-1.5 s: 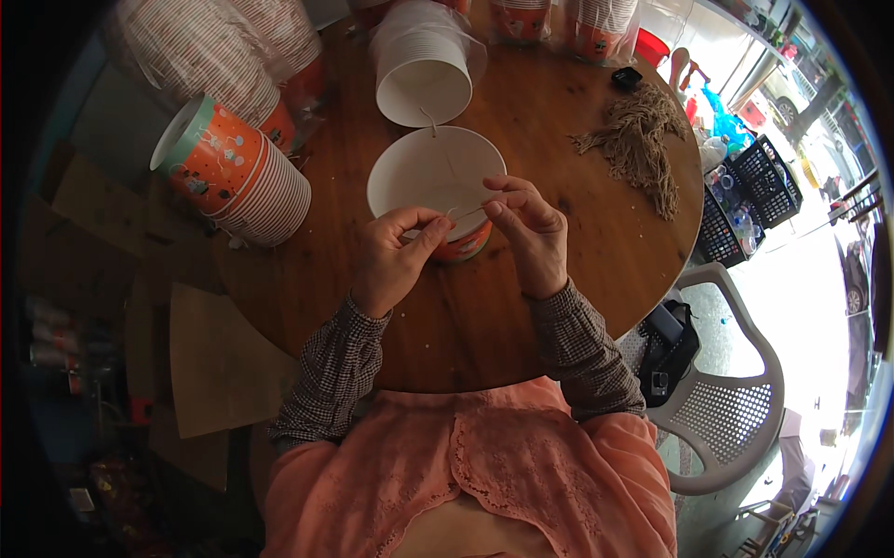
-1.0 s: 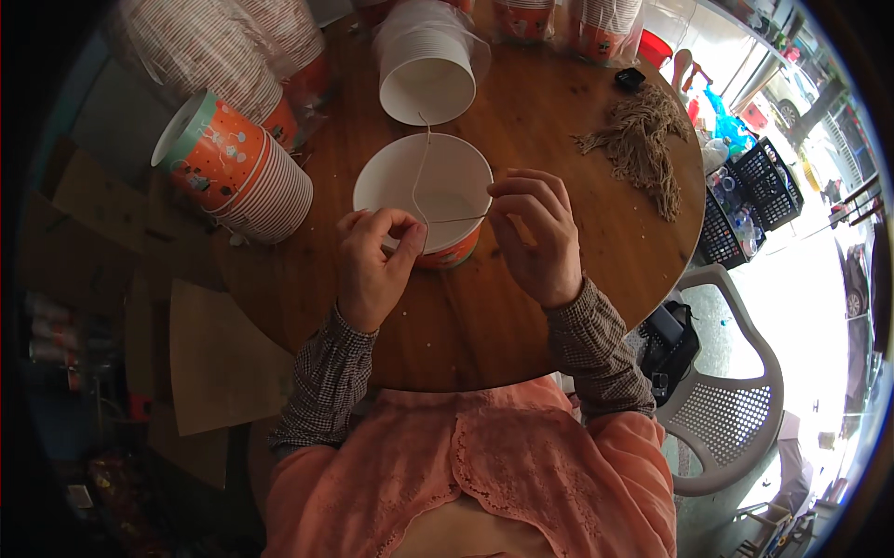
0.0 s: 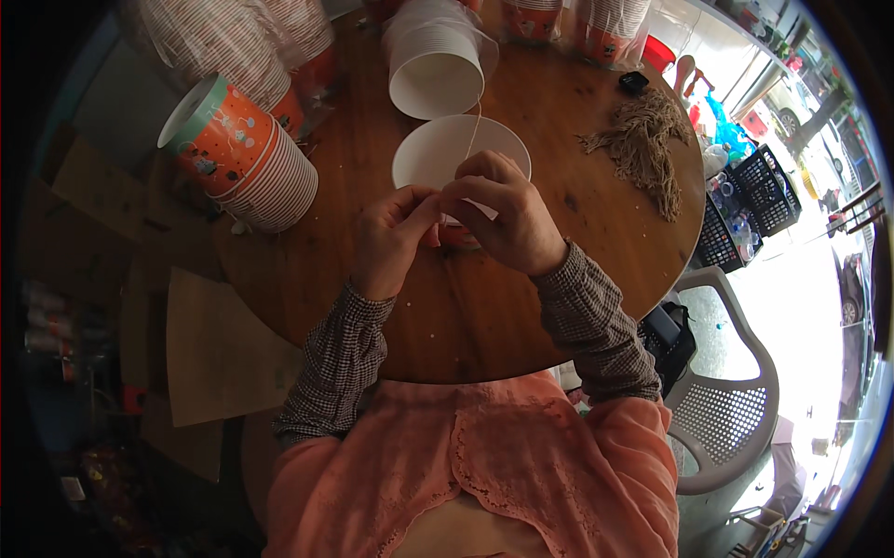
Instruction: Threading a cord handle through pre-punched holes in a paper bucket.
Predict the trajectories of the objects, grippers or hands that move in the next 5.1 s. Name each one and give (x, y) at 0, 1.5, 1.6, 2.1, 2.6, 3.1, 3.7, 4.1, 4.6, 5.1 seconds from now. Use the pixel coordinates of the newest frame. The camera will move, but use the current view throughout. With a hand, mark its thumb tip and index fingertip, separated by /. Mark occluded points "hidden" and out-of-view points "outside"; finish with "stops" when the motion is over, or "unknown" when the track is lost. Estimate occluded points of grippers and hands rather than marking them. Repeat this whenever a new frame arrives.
orange printed paper bucket: (460, 173) (458, 176) (458, 175) (454, 177) (450, 173) (449, 177) (460, 160) (469, 168) (465, 202) (468, 221)
tan cord handle: (472, 142) (474, 145) (474, 145) (453, 166) (453, 164) (456, 174) (475, 159) (507, 140) (458, 168) (455, 200)
left hand: (438, 197)/(447, 198) (440, 208)/(442, 204) (442, 209)/(445, 207) (430, 195)/(443, 197) (422, 195)/(427, 180) (430, 212)/(429, 208) (433, 202)/(427, 180) (461, 187)/(457, 176) (447, 190)/(446, 184) (442, 218)/(433, 217)
right hand: (458, 208)/(453, 202) (466, 206)/(467, 197) (467, 202)/(465, 192) (463, 218)/(460, 191) (462, 208)/(461, 197) (478, 182)/(482, 177) (482, 182)/(483, 174) (478, 180)/(475, 170) (476, 166)/(470, 155) (483, 185)/(486, 180)

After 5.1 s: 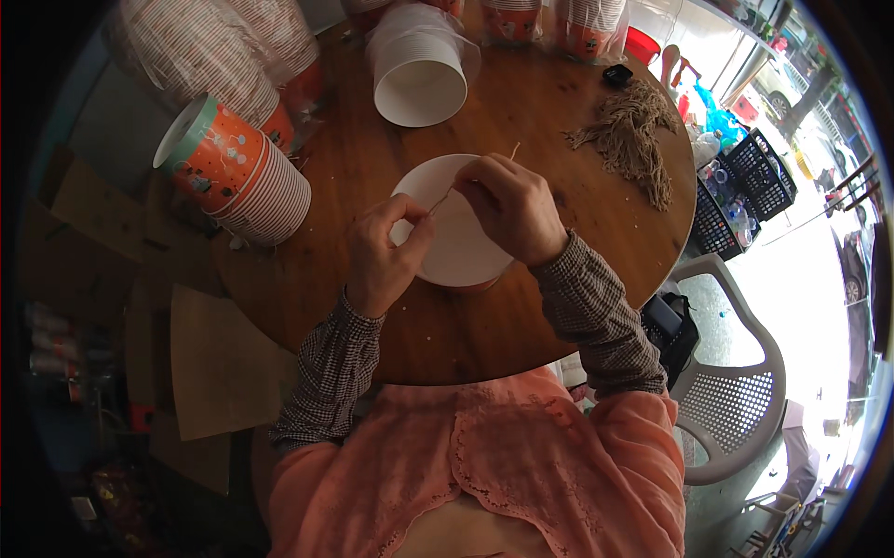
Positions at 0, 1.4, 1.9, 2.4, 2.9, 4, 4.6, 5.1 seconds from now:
orange printed paper bucket: (454, 222) (447, 190) (415, 186) (262, 73) (199, 142) (209, 153) stops
tan cord handle: (440, 202) (499, 135) (424, 130) hidden hidden hidden hidden hidden
orange printed paper bucket: (420, 92) (420, 92) (420, 92) (420, 92) (420, 92) (420, 92) (424, 91) (428, 111)
left hand: (428, 221)/(420, 221) (447, 249)/(456, 208) (469, 225)/(467, 205) (197, 107)/(200, 109) (187, 193)/(195, 192) (389, 144)/(387, 142) (395, 113)/(384, 117) (379, 132)/(354, 119)
right hand: (466, 186)/(468, 180) (496, 254)/(492, 238) (493, 272)/(479, 244) (500, 263)/(489, 246) (499, 262)/(490, 250) (466, 105)/(474, 98) (470, 95)/(479, 96) (473, 124)/(478, 99)

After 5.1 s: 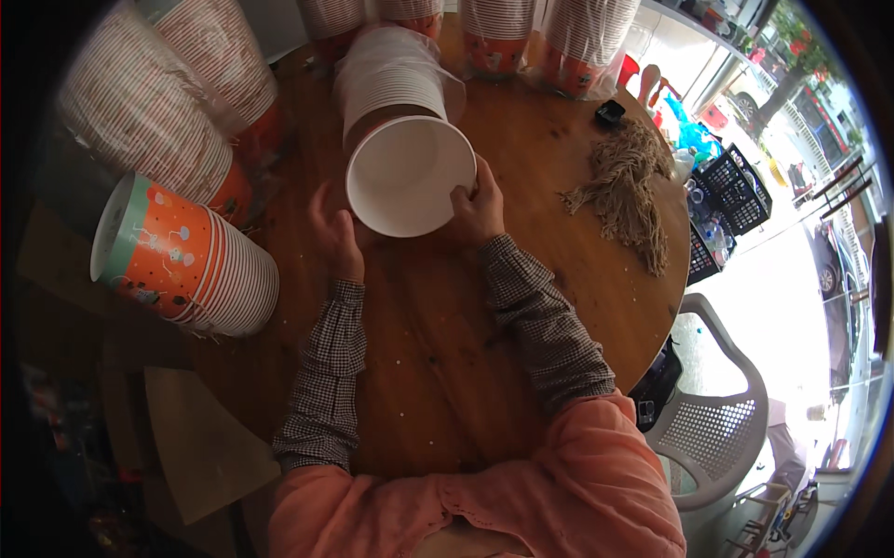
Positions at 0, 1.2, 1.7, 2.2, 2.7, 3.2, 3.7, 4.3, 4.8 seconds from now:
orange printed paper bucket: (411, 176) (395, 266) stops
tan cord handle: hidden hidden hidden hidden (605, 186) (566, 240) (535, 282) (524, 312) (516, 314)
left hand: (353, 206)/(322, 185) (389, 329)/(390, 311) (501, 363)/(511, 355) (499, 339)/(499, 331) (502, 344)/(504, 336) (473, 309)/(474, 322) (455, 338)/(450, 345) (435, 338)/(441, 333) (453, 337)/(448, 353)
right hand: (462, 186)/(466, 154) (582, 199)/(579, 197) (579, 202)/(580, 194) (578, 209)/(578, 205) (592, 197)/(592, 193) (491, 296)/(492, 284) (465, 333)/(462, 327) (470, 342)/(472, 337) (462, 346)/(462, 339)

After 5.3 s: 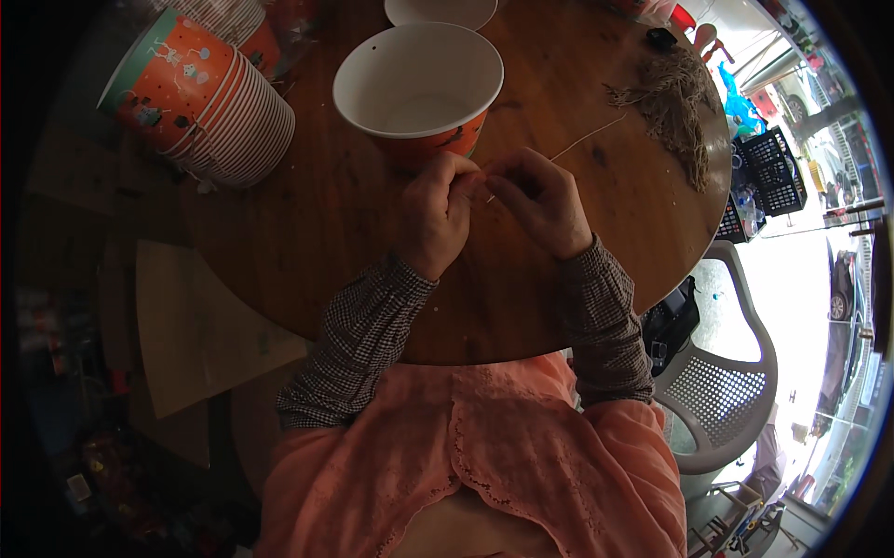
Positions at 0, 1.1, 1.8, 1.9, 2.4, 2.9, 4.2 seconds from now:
orange printed paper bucket: (419, 92) (419, 92) (483, 97) (483, 94) (455, 82) (468, 86) (465, 97)
tan cord handle: (560, 153) (568, 153) (553, 169) (549, 169) (545, 170) (556, 164) (562, 154)
left hand: (479, 171)/(474, 171) (474, 172)/(479, 168) (448, 148)/(441, 128) (452, 149)/(449, 129) (485, 196)/(451, 136) (472, 169)/(464, 141) (474, 166)/(467, 136)
right hand: (494, 182)/(495, 174) (495, 176)/(494, 175) (476, 179)/(471, 165) (471, 186)/(466, 169) (468, 205)/(461, 183) (483, 187)/(483, 174) (498, 159)/(502, 152)

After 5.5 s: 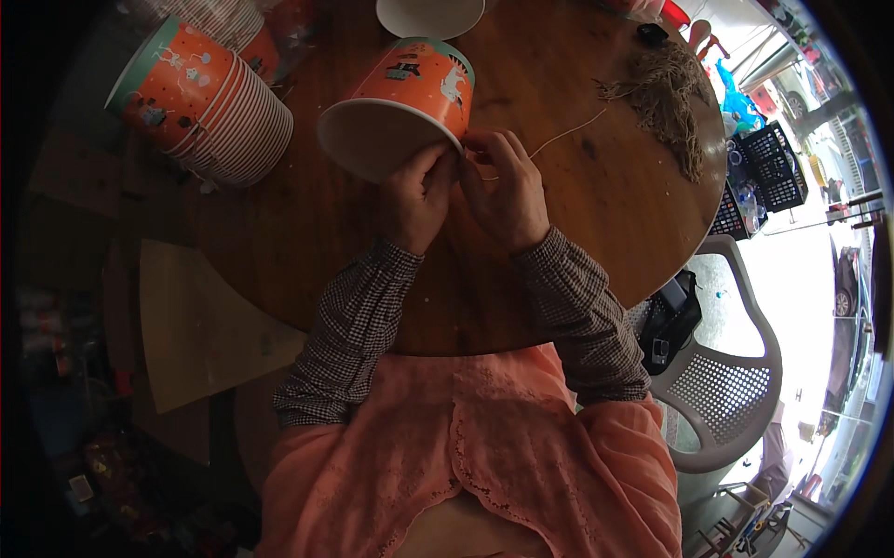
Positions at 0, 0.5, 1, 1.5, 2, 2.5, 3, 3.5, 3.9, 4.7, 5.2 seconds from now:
orange printed paper bucket: (400, 110) (388, 116) (370, 118) (380, 119) (385, 118) (379, 120) (380, 121) (383, 123) (383, 123) (390, 122) (375, 125)
tan cord handle: (536, 151) (534, 155) (528, 155) (542, 147) (493, 178) (478, 154) (487, 157) (482, 160) (486, 179) (475, 159) (552, 145)
left hand: (452, 157)/(453, 140) (453, 156)/(456, 148) (451, 146)/(452, 133) (461, 153)/(464, 141) (461, 152)/(462, 148) (454, 148)/(458, 144) (453, 150)/(459, 152) (474, 165)/(478, 152) (465, 158)/(470, 157) (461, 153)/(464, 152) (469, 161)/(468, 152)
right hand: (468, 166)/(472, 139) (469, 161)/(470, 142) (468, 174)/(467, 158) (479, 165)/(473, 151) (503, 142)/(503, 137) (481, 160)/(485, 154) (503, 147)/(506, 143) (491, 166)/(486, 156) (487, 158)/(485, 140) (481, 166)/(485, 158) (487, 165)/(488, 157)

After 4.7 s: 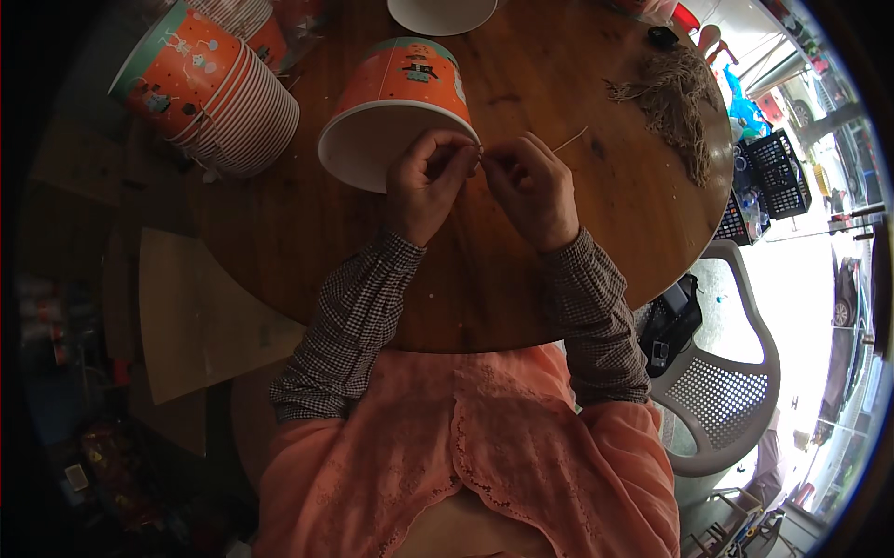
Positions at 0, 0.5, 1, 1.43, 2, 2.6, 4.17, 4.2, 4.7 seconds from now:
orange printed paper bucket: (400, 114) (385, 117) (390, 117) (397, 116) (385, 116) (391, 114) (379, 113) stops
tan cord handle: (485, 155) (563, 144) (558, 149) (559, 148) (503, 170) (504, 158) (463, 148) stops
left hand: (471, 149)/(474, 148) (479, 157)/(478, 147) (468, 148)/(474, 155) (461, 144)/(474, 157) (479, 157)/(486, 153) (470, 154)/(471, 155) (460, 163)/(475, 157) (460, 163)/(476, 158) (459, 155)/(474, 150)
right hand: (491, 163)/(495, 154) (497, 162)/(498, 154) (491, 158)/(494, 152) (488, 164)/(487, 149) (505, 149)/(510, 145) (523, 140)/(527, 139) (483, 175)/(480, 150) (484, 174)/(482, 150) (471, 191)/(471, 176)

